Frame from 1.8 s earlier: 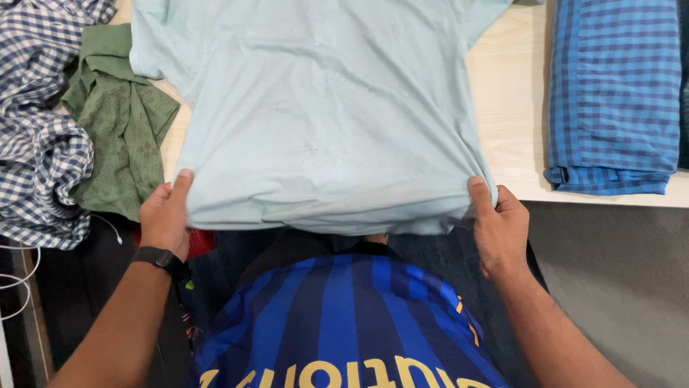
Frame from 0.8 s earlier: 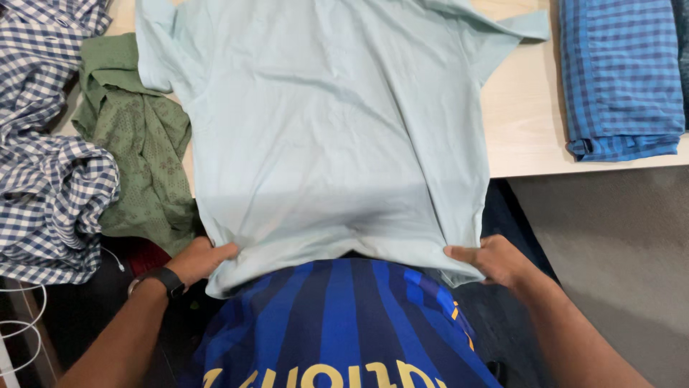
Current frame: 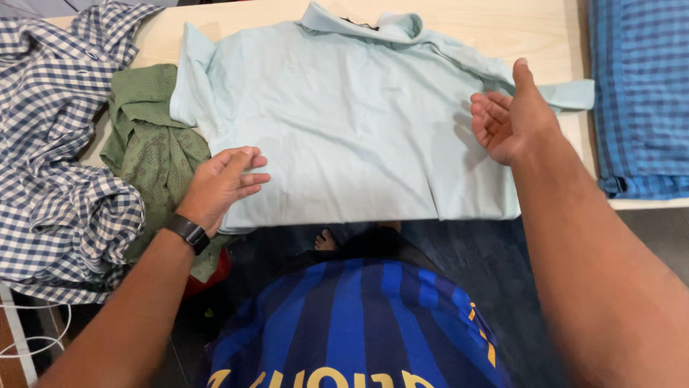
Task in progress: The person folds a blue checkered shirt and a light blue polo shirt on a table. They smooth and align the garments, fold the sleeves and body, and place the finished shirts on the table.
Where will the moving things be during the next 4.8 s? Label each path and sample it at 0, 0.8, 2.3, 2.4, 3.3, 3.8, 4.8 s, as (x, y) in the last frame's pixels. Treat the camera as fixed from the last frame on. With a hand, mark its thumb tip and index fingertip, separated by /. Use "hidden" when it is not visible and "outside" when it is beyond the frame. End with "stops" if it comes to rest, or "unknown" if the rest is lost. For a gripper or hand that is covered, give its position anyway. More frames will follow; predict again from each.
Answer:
light blue polo shirt: (355, 145) (361, 133) (350, 111) (348, 97) (358, 85) (362, 82) (372, 91)
left hand: (245, 152)/(257, 156) (267, 120)/(258, 129) (215, 38)/(185, 20) (215, 26)/(185, 6) (276, 18)/outside (261, 120)/(219, 101) (245, 165)/(242, 168)
right hand: (517, 71)/(488, 98) outside/(412, 20) unknown

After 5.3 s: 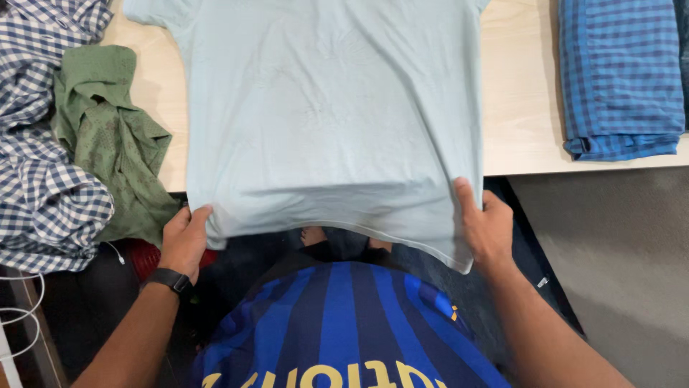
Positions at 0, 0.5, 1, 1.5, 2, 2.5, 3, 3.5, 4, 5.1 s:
light blue polo shirt: (334, 97) (337, 119) (339, 119) (351, 103) (364, 99) (347, 124) (363, 84) (394, 84) (385, 84) (336, 122)
left hand: (209, 203)/(218, 203) (220, 241)/(221, 249) (228, 265)/(217, 279) (333, 143)/(326, 158) (412, 117)/(404, 96) (429, 69)/(423, 44) (465, 58)/outside outside outside outside
right hand: (459, 185)/(460, 209) (434, 243)/(447, 254) (439, 265)/(446, 266) (453, 262)/(456, 257) (486, 242)/(496, 234) (460, 143)/(491, 133) (437, 113)/(446, 84) (465, 109)/(462, 101) (464, 122)/(466, 110) (441, 228)/(443, 207)

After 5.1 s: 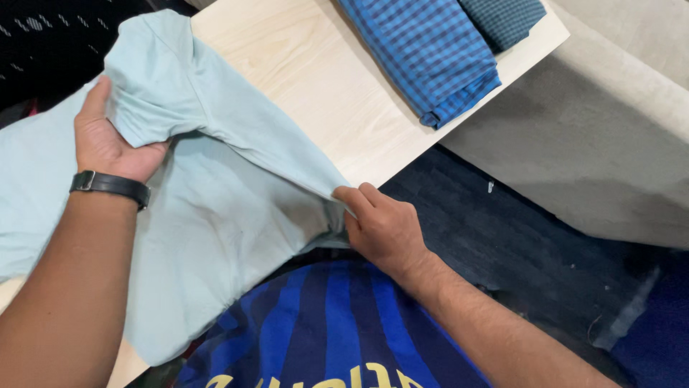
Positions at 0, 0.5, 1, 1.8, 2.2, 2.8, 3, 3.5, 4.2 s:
light blue polo shirt: (194, 183) (191, 183) (193, 181) (195, 186) (205, 165) (210, 192) (209, 192) (212, 180) (195, 194)
left hand: (105, 80)/(143, 69) (133, 102)/(134, 103) (101, 111)/(103, 99) (105, 119)/(104, 118) (188, 125)/(140, 102) (185, 95)/(167, 93) (207, 82)/(184, 66) (171, 40)/(149, 23) (145, 27)/(141, 23)
right hand: (348, 211)/(334, 194) (362, 235)/(333, 202) (344, 238)/(329, 200) (375, 183)/(395, 172) (356, 201)/(357, 195) (373, 247)/(377, 241) (366, 236)/(370, 218) (366, 220)/(374, 193) (365, 219)/(368, 214)

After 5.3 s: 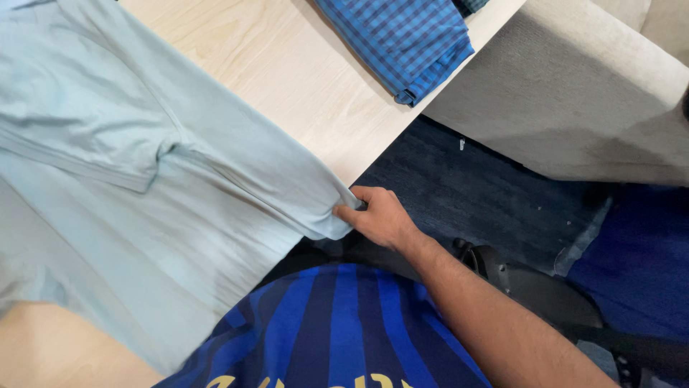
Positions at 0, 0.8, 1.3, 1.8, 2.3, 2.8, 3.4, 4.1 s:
light blue polo shirt: (162, 183) (136, 188) (182, 270) (193, 319) (207, 343) (221, 368) (270, 315) (192, 264)
left hand: (57, 98)/(23, 88) (235, 214)/(217, 218) (307, 264)/(298, 266) (338, 305)/(344, 293) (341, 331)/(347, 308) (339, 381)/(350, 346) (349, 341)/(345, 332) (292, 326)/(293, 322)
right hand: (340, 213)/(344, 206) (338, 249)/(344, 233) (355, 315)/(349, 308) (367, 338)/(350, 320) (390, 370)/(364, 307) (373, 371)/(374, 322) (415, 324)/(408, 308) (379, 314)/(364, 295)

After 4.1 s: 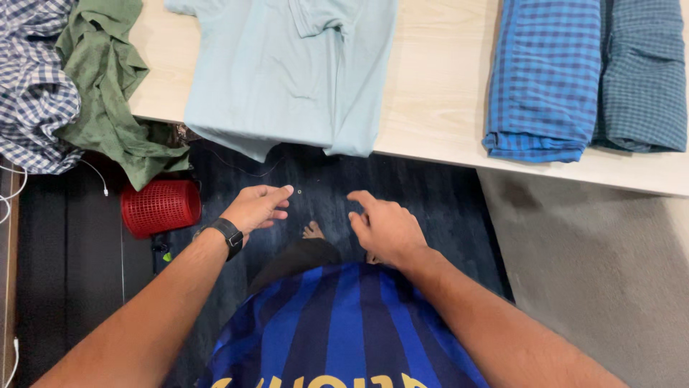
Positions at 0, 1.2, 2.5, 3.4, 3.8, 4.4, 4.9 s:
light blue polo shirt: (291, 65) (297, 5) (296, 9) (292, 0) outside (296, 7) outside
left hand: (288, 189)/(287, 197) (235, 109)/(238, 132) (205, 138)/(200, 156) (233, 157)/(233, 171) (221, 136)/(226, 156) (254, 160)/(248, 174) (253, 179)/(245, 180)
right hand: (354, 215)/(354, 201) (322, 57)/(336, 18) (258, 17)/outside outside outside outside outside

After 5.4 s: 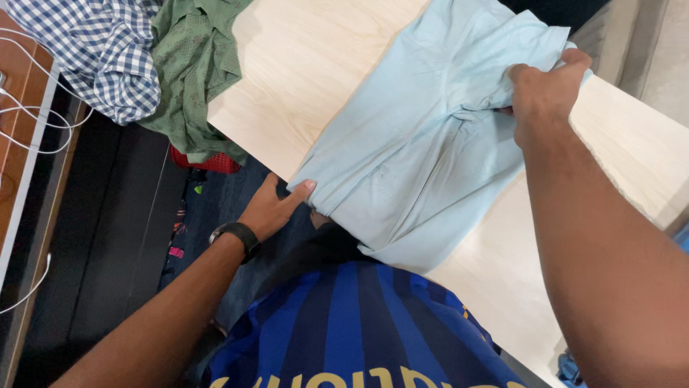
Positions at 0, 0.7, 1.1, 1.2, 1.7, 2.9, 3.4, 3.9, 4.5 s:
light blue polo shirt: (425, 145) (419, 149) (420, 151) (420, 152) (425, 161) (428, 160) (429, 156) (431, 146) (433, 149)
left hand: (310, 185)/(299, 180) (294, 214)/(286, 208) (289, 247)/(274, 252) (289, 254)/(272, 256) (290, 244)/(263, 241) (347, 218)/(359, 174) stops
right hand: (513, 74)/(560, 60) (515, 73)/(536, 84) (515, 80)/(539, 84) (515, 81)/(540, 84) (524, 85)/(528, 96) (513, 108)/(524, 131) (497, 58)/(536, 36) (380, 121)/(387, 85) (397, 156)/(410, 117)

